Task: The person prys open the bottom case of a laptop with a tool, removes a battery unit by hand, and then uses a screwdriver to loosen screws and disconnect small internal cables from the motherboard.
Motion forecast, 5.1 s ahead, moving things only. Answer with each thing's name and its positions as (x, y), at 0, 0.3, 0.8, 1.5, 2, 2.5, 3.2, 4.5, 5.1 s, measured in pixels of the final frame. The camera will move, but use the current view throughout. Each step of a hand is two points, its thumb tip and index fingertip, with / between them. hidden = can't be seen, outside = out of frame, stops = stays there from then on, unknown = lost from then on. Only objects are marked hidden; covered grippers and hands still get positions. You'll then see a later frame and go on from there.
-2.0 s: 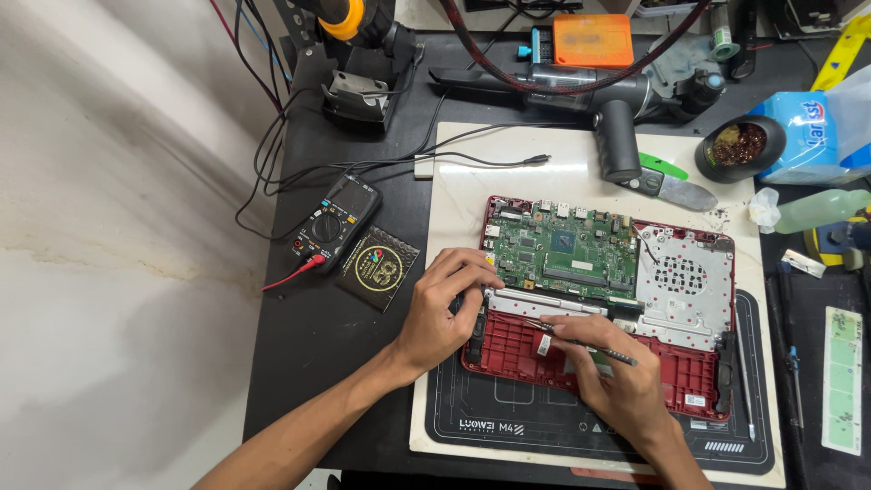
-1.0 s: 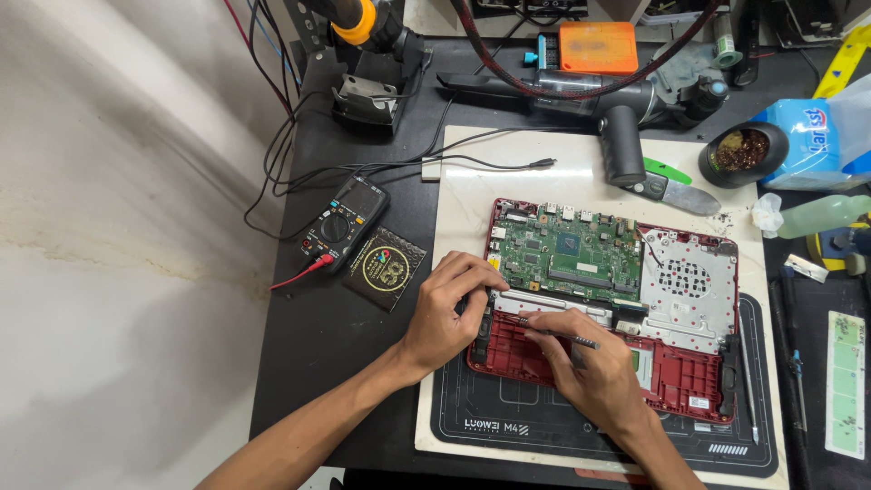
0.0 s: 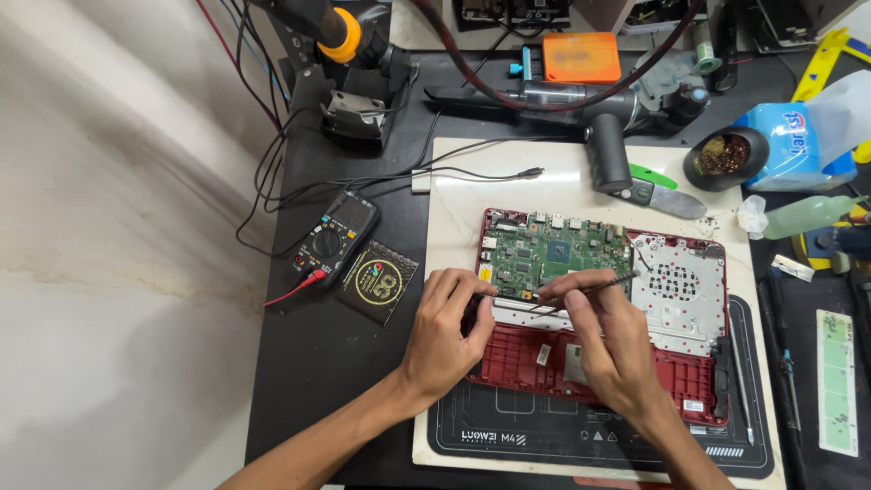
metal tweezers: (582, 291) (526, 298) (517, 320) (518, 317) (518, 314) (520, 308) (526, 328) (801, 367) (763, 388)
small black wired speaker module: (477, 354) (477, 354) (477, 354) (477, 354) (477, 354) (477, 354) (477, 354) (575, 361) (713, 363)
left hand: (485, 301)/(487, 292) (487, 304)/(485, 290) (488, 306)/(486, 294) (487, 306)/(485, 292) (489, 305)/(486, 294) (490, 301)/(487, 293) (482, 305)/(484, 294) (580, 319)/(588, 312) (713, 314)/(716, 310)
right hand: (571, 298)/(559, 291) (529, 311)/(517, 293) (502, 313)/(505, 297) (500, 309)/(505, 298) (504, 311)/(504, 296) (508, 309)/(507, 295) (519, 332)/(513, 311) (760, 357)/(771, 353) (751, 395)/(775, 385)

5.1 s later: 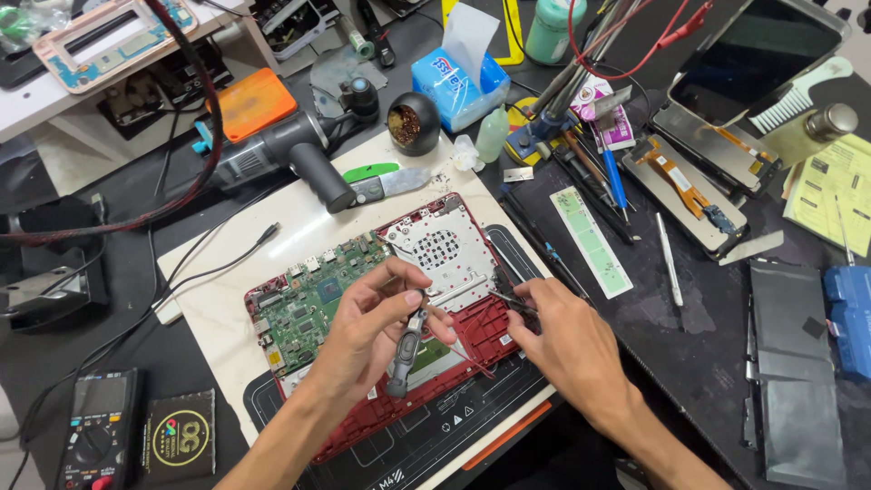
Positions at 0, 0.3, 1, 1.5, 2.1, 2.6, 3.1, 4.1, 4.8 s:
metal tweezers: (517, 304) (524, 307) (538, 305) (524, 318) (531, 316) (621, 319) (809, 415) outside (844, 369)
small black wired speaker module: (406, 354) (424, 329) (440, 301) (437, 298) (443, 294) (465, 293) (652, 327) hidden hidden
small black wired speaker module: (510, 293) (517, 300) (524, 301) (521, 300) (522, 312) (593, 317) (743, 394) (808, 397) (781, 337)
left hand: (415, 296)/(422, 287) (432, 277)/(441, 268) (451, 253)/(455, 246) (445, 248)/(449, 243) (446, 246)/(452, 243) (465, 245)/(472, 244) (664, 311)/(673, 313) (764, 265)/(737, 215) (739, 203)/(707, 113)
right hand: (512, 316)/(524, 294) (513, 318)/(532, 297) (517, 306)/(537, 295) (522, 326)/(539, 310) (524, 323)/(541, 305) (591, 327)/(586, 307) (758, 413)/(740, 395) (823, 420)/(825, 402) (812, 353)/(820, 342)

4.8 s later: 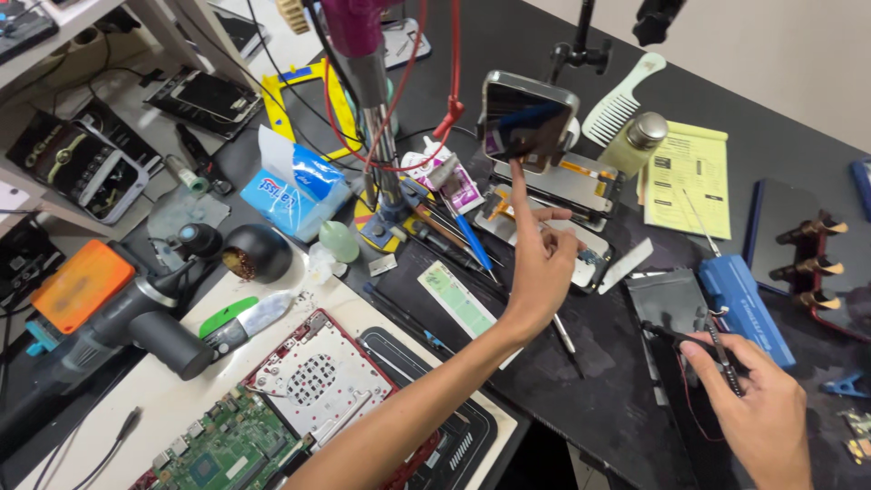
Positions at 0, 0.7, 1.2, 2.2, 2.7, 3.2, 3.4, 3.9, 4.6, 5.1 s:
metal tweezers: (723, 357) (711, 344) (732, 337) (720, 353) (829, 382) (739, 450) (724, 457) (726, 425) (811, 427) (742, 429)
small black wired speaker module: (670, 335) (683, 322) (689, 321) (702, 329) (843, 378) (815, 375) stops
flat black laptop battery: (685, 340) (685, 340) (685, 340) (685, 340) (685, 340) (695, 368) (698, 369) (684, 348) (686, 348) (683, 338)
left hand: (569, 238)/(508, 167) (556, 248)/(506, 184) (589, 270)/(592, 221) (671, 307)/(675, 296) (733, 363)/(747, 345) (672, 393)/(700, 360) (665, 396)/(696, 365) (662, 388)/(690, 354) (655, 406)/(677, 390) (655, 427)/(663, 397)
right hand: (692, 351)/(697, 334) (681, 331)/(700, 317) (701, 338)/(706, 318) (714, 339)/(714, 333) (819, 381)/(865, 390) (736, 444)/(797, 414) (694, 458)/(765, 414) (691, 440)/(761, 393) (771, 431)/(797, 402) (704, 436)/(764, 411)

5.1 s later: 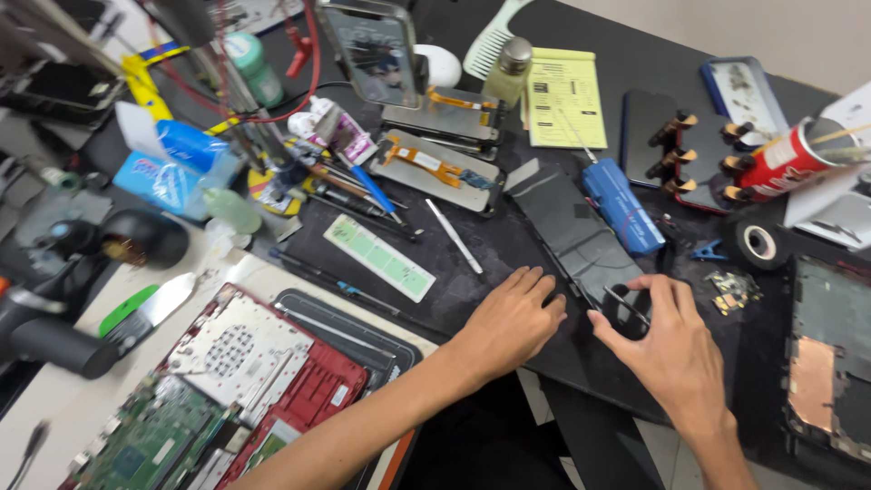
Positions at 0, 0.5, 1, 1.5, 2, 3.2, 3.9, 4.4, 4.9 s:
red laptop chassis with motherboard: (204, 408) (204, 408) (173, 486) outside outside outside outside outside outside
metal tweezers: (629, 308) (533, 255) (516, 264) (516, 264) (516, 264) (516, 264) (516, 264) (516, 264) (457, 234)
black printed work mat: (354, 347) (354, 347) (354, 347) (354, 347) (354, 347) (354, 347) (354, 347) (354, 347) outside
left hand: (558, 322)/(561, 296) (473, 297)/(478, 274) (300, 359)/(291, 326) (293, 371)/(281, 335) (287, 380)/(277, 343) outside (139, 419)/(117, 410) (148, 420)/(127, 420) (179, 436)/(158, 435)
right hand: (595, 318)/(637, 284) (527, 271)/(524, 243) (417, 306)/(410, 283) (399, 291)/(394, 281) (306, 313)/(311, 294) (155, 427)/(157, 405) (376, 252)/(377, 237) (515, 255)/(514, 230) (480, 246)/(478, 225)

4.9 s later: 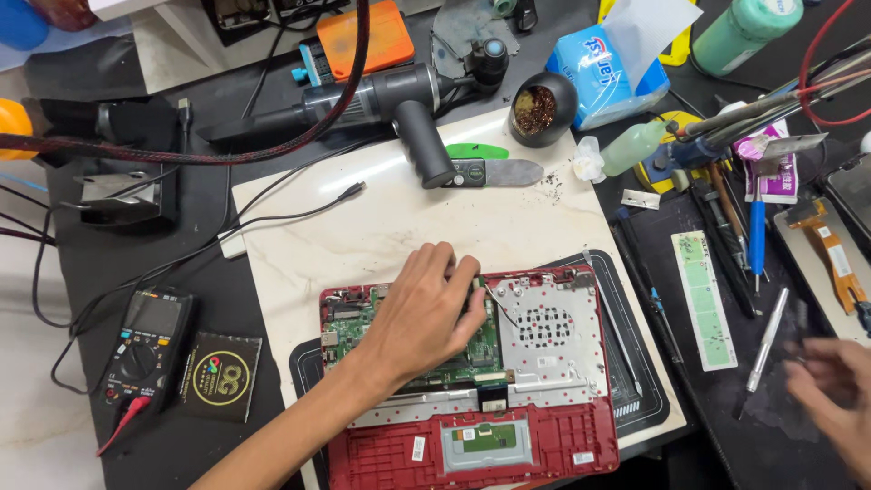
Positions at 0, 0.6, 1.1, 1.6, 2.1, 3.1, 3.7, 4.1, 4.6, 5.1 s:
red laptop chassis with motherboard: (470, 381) (479, 391) (488, 389) stops
metal tweezers: (803, 347) (583, 275) (605, 283) (608, 287) (609, 288) (624, 294) (674, 285) (663, 307) (665, 313) (737, 308)
black printed work mat: (476, 381) (454, 360) (475, 371) stops
left hand: (477, 296)/(464, 279) (500, 315)/(491, 293) (513, 331)/(525, 307) (520, 299)/(513, 286) (534, 299)/(543, 286) (519, 300)/(551, 290) (561, 309)/(558, 288) (546, 315)/(557, 298) (558, 315)/(555, 306) (590, 289)/(575, 287)
right hand: (784, 366)/(807, 347) (575, 294)/(577, 271) (591, 302)/(603, 281) (590, 304)/(604, 282) (588, 304)/(602, 286) (595, 302)/(612, 288) (650, 290)/(665, 272) (642, 311)/(657, 293) (636, 314)/(651, 299) (699, 302)/(717, 289)

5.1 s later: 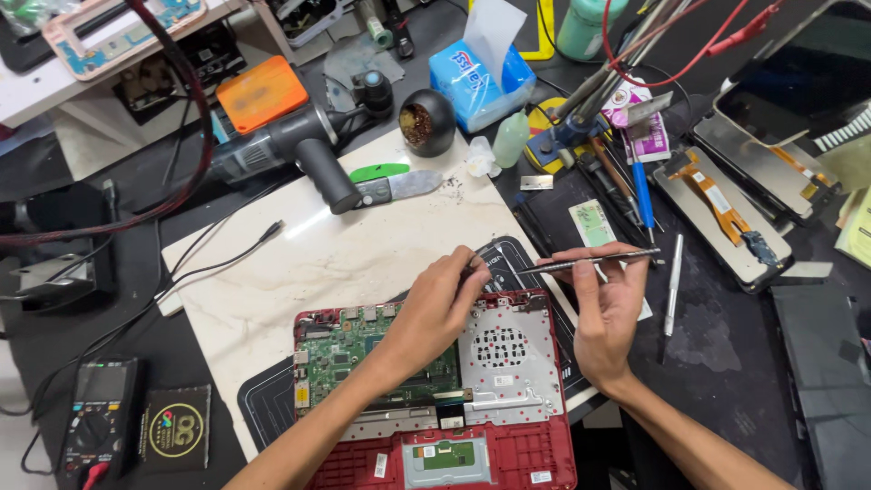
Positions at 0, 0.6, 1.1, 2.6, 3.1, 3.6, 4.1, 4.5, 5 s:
red laptop chassis with motherboard: (433, 402) (433, 402) (433, 402) (433, 402) (424, 395) (422, 389) (415, 387) (406, 386) (406, 365)
metal tweezers: (589, 260) (607, 258) (613, 258) (527, 287) (298, 298) (294, 299) (319, 287) stops
left hand: (486, 272)/(476, 274) (508, 277)/(497, 279) (500, 240)/(498, 249) (239, 325)/(246, 312) (252, 386)/(249, 373) (262, 385)/(250, 367) (260, 379)/(250, 359) (267, 360)/(262, 343) (388, 312)/(378, 283)
right hand: (582, 263)/(596, 249) (601, 260)/(613, 244) (611, 257)/(619, 243) (518, 300)/(511, 267) (318, 309)/(300, 291) (310, 305)/(299, 289) (309, 380)/(279, 363) (331, 367)/(293, 343) (562, 205)/(558, 193)

